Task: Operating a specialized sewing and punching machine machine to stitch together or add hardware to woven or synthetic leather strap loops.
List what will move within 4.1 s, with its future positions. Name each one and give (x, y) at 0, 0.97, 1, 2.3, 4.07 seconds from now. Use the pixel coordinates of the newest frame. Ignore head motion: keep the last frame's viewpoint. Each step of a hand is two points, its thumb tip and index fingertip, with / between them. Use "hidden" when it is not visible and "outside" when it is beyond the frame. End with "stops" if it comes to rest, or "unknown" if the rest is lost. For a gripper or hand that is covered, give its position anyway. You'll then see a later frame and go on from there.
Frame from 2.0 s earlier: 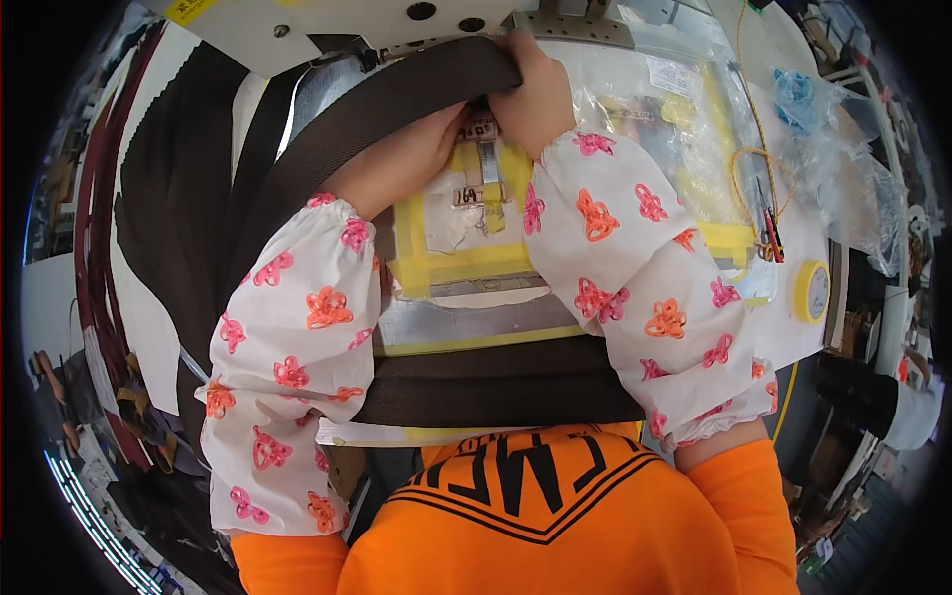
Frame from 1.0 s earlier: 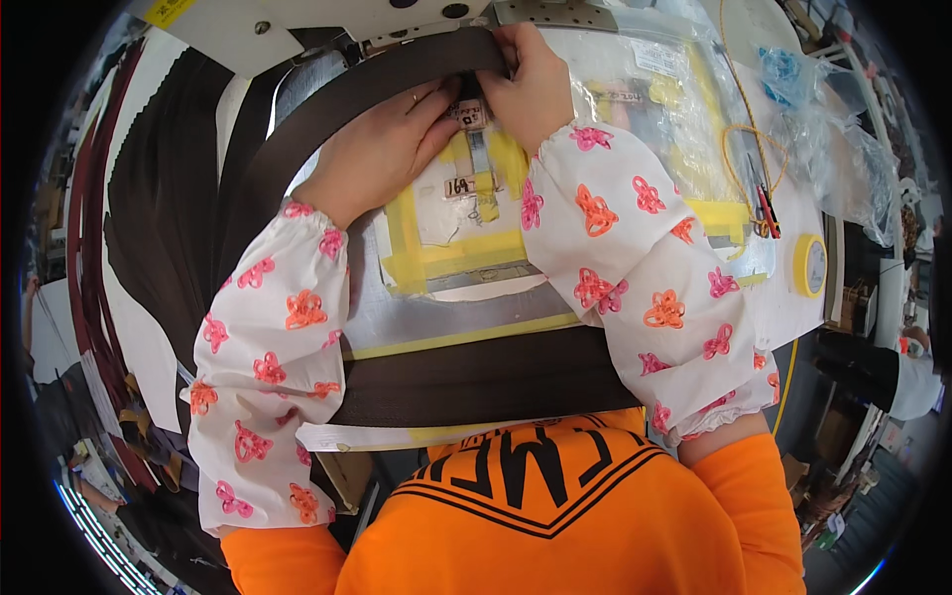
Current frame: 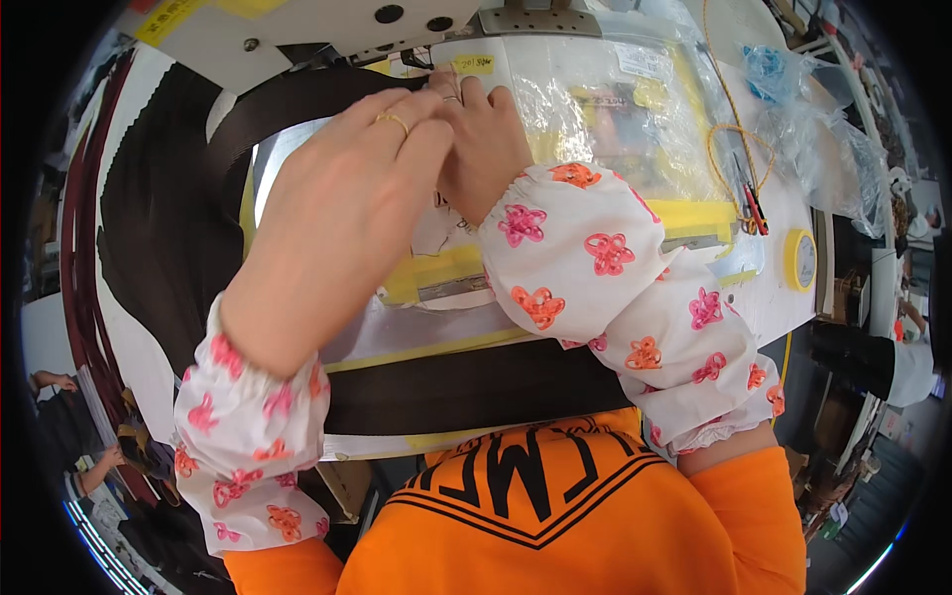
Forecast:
dark brown woven strap: (275, 104) (233, 126) (231, 126) (240, 130) (229, 129)
left hand: (398, 165)/(427, 130) (403, 140)/(421, 112) (405, 138)/(421, 109) (411, 101)/(421, 79) (414, 144)/(419, 126)
right hand: (429, 137)/(433, 103) (472, 144)/(454, 120) (469, 144)/(453, 120) (478, 95)/(455, 89) (473, 125)/(452, 106)

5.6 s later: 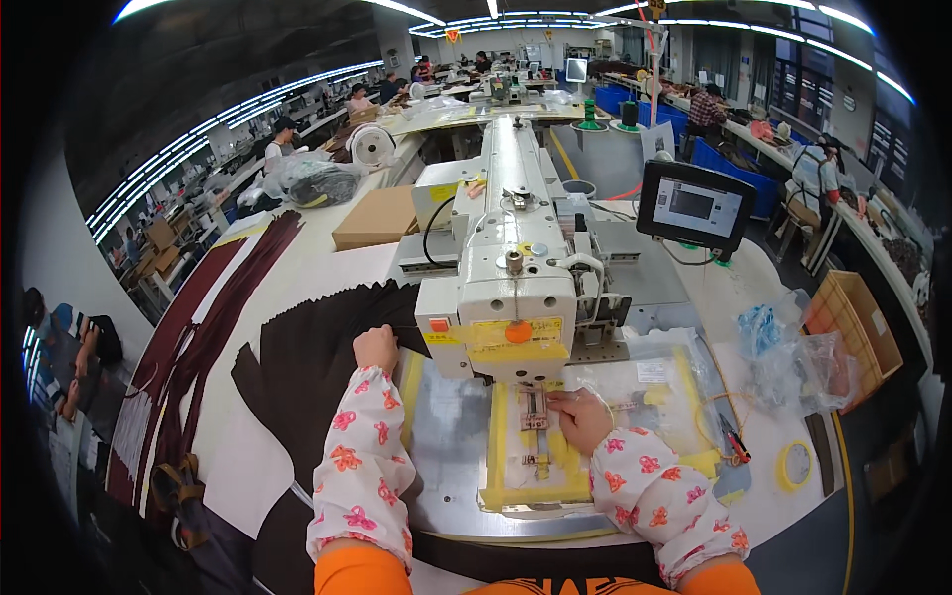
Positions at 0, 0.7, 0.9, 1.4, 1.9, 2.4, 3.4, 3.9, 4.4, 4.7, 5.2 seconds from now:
dark brown woven strap: hidden hidden hidden hidden (545, 552) (499, 421) (471, 419) (480, 390) (476, 396) (451, 388) (426, 365)
left hand: (396, 338)/(385, 338) (406, 358)/(406, 337) (388, 349)/(384, 331) (503, 517)/(499, 504) (521, 551)/(509, 544) (456, 437)/(452, 429) (537, 407)/(545, 394) (527, 423)/(534, 402) (530, 432)/(534, 409) (523, 430)/(520, 417) (503, 418)/(517, 405)
right hand: (564, 415)/(552, 410) (559, 417)/(548, 409) (557, 418)/(548, 411) (573, 420)/(566, 412) (582, 561)/(572, 533) (595, 403)/(601, 392) (553, 389)/(559, 372) (548, 389)/(557, 369) (549, 415)/(548, 403) (541, 422)/(536, 403) (549, 418)/(538, 403)

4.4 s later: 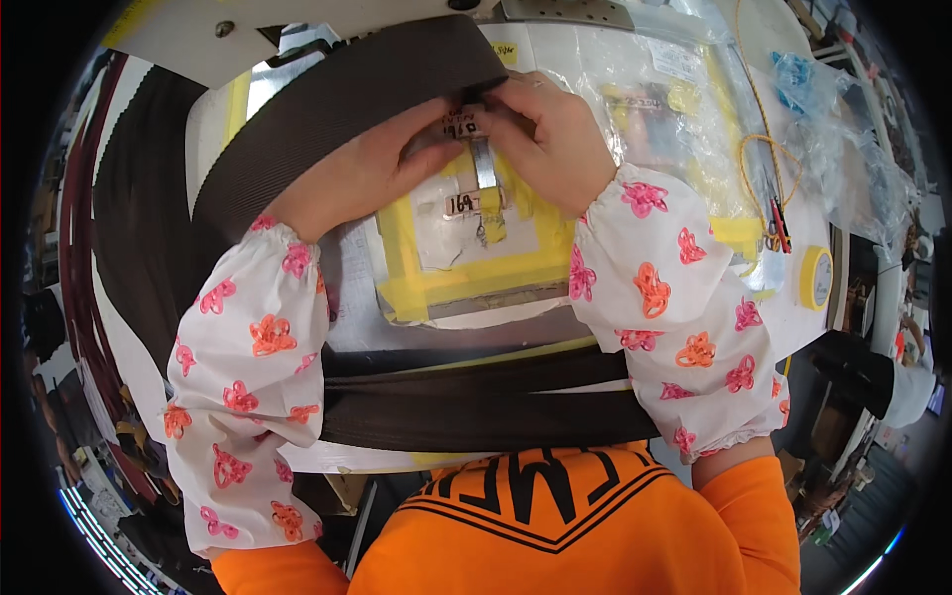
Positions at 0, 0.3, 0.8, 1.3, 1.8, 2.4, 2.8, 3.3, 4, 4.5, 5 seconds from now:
dark brown woven strap: (327, 107) (277, 114) (198, 98) (194, 95) (185, 99) (185, 101) (184, 108) (173, 111) (179, 106) (169, 116) (290, 112)
left hand: (449, 150)/(451, 106) (433, 149)/(424, 124) (390, 134)/(415, 102) (410, 130)/(442, 98) (412, 125)/(435, 98) (405, 118)/(433, 86) (397, 94)/(417, 75) (408, 111)/(427, 84) (421, 135)/(429, 113) (406, 102)/(420, 82) (282, 106)/(276, 102)
right hand: (484, 115)/(479, 92) (468, 129)/(455, 95) (483, 120)/(459, 95) (517, 140)/(479, 106) (503, 136)/(470, 104) (502, 115)/(475, 98) (503, 88)/(470, 75) (506, 105)/(467, 79) (500, 116)/(473, 98) (494, 89)/(466, 76) (487, 94)/(464, 81)

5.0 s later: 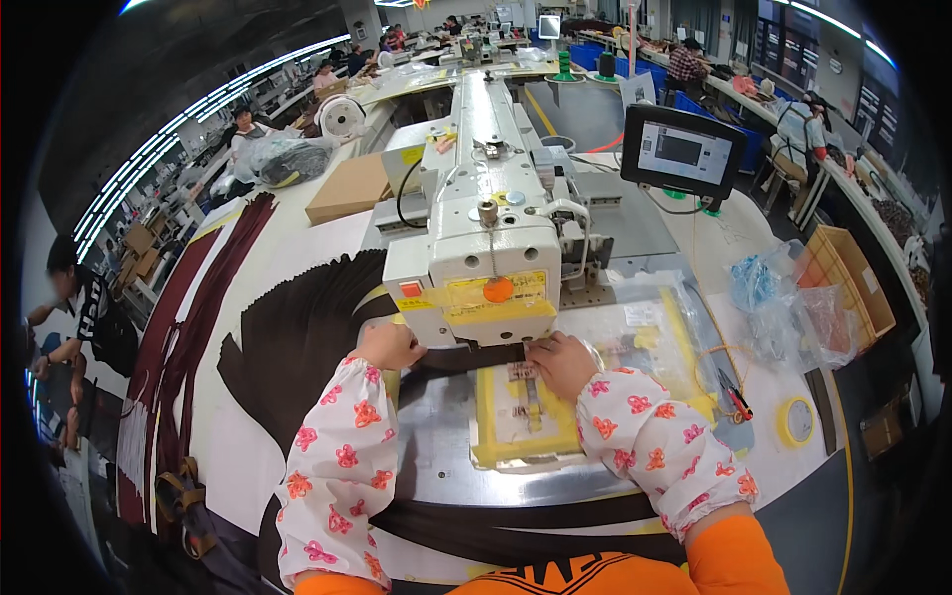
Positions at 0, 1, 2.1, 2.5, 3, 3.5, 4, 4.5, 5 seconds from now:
dark brown woven strap: (443, 361) (383, 344) stops
dark brown woven strap: hidden (532, 514) (478, 407) (459, 380) (440, 380) (457, 362) (459, 359) (445, 386) (426, 368)
left hand: (421, 349)/(416, 344) (506, 530)/(505, 506) (422, 396)/(412, 415) (528, 405)/(528, 413) (515, 359)/(515, 349) (520, 383)/(524, 369) (523, 397)/(521, 374) (524, 399)/(520, 384) (522, 409)/(531, 391)
right hand: (541, 365)/(529, 356) (551, 380)/(537, 364) (566, 411)/(566, 379) (558, 338)/(553, 340) (534, 356)/(541, 340) (531, 350)/(537, 331) (536, 350)/(541, 333) (543, 389)/(530, 363) (525, 391)/(524, 364)

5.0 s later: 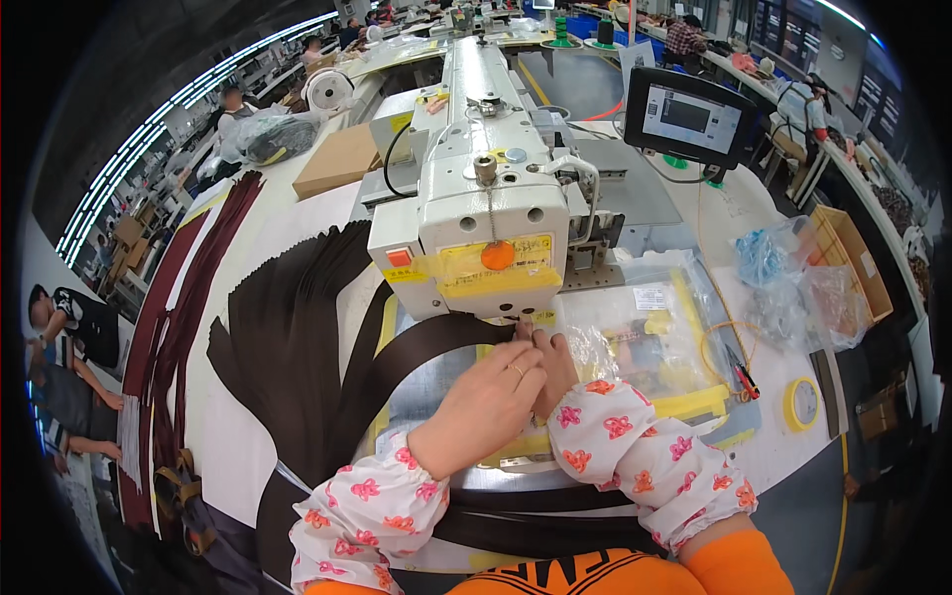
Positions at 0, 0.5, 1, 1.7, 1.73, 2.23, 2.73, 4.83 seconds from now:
dark brown woven strap: (414, 345) (381, 313) (383, 316) (378, 312) stops
left hand: (519, 390)/(528, 370) (498, 358)/(509, 344) (497, 361)/(511, 344) (496, 360)/(511, 342) (496, 361)/(511, 342) (495, 358)/(506, 336) (496, 354)/(506, 334) (496, 346)/(502, 335)
right hand: (521, 367)/(519, 338) (547, 359)/(524, 345) (544, 366)/(526, 348) (544, 353)/(524, 343) (547, 356)/(526, 346) (543, 360)/(526, 347) (548, 351)/(530, 348) (544, 336)/(527, 328)

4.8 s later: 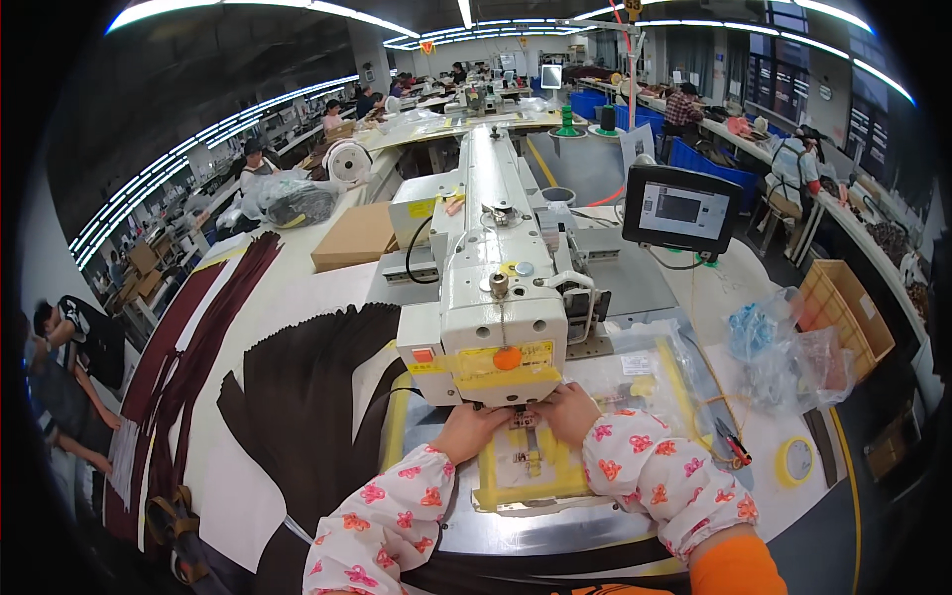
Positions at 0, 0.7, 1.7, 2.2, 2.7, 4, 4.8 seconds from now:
dark brown woven strap: (399, 390) (433, 415) (379, 377) (379, 377) (379, 377) hidden hidden
dark brown woven strap: hidden hidden (542, 557) (490, 442) (452, 453) (475, 417) (451, 412)
left hand: (503, 425)/(509, 415) (415, 403)/(408, 395) (509, 555)/(503, 549) (449, 449)/(442, 447) (503, 425)/(517, 441) (526, 445)/(529, 422) (513, 455)/(508, 448)
right hand: (546, 416)/(532, 409) (556, 422)/(537, 410) (552, 445)/(541, 438) (586, 419)/(576, 398) (551, 395)/(546, 387) (548, 400)/(552, 380) (534, 441)/(529, 424)

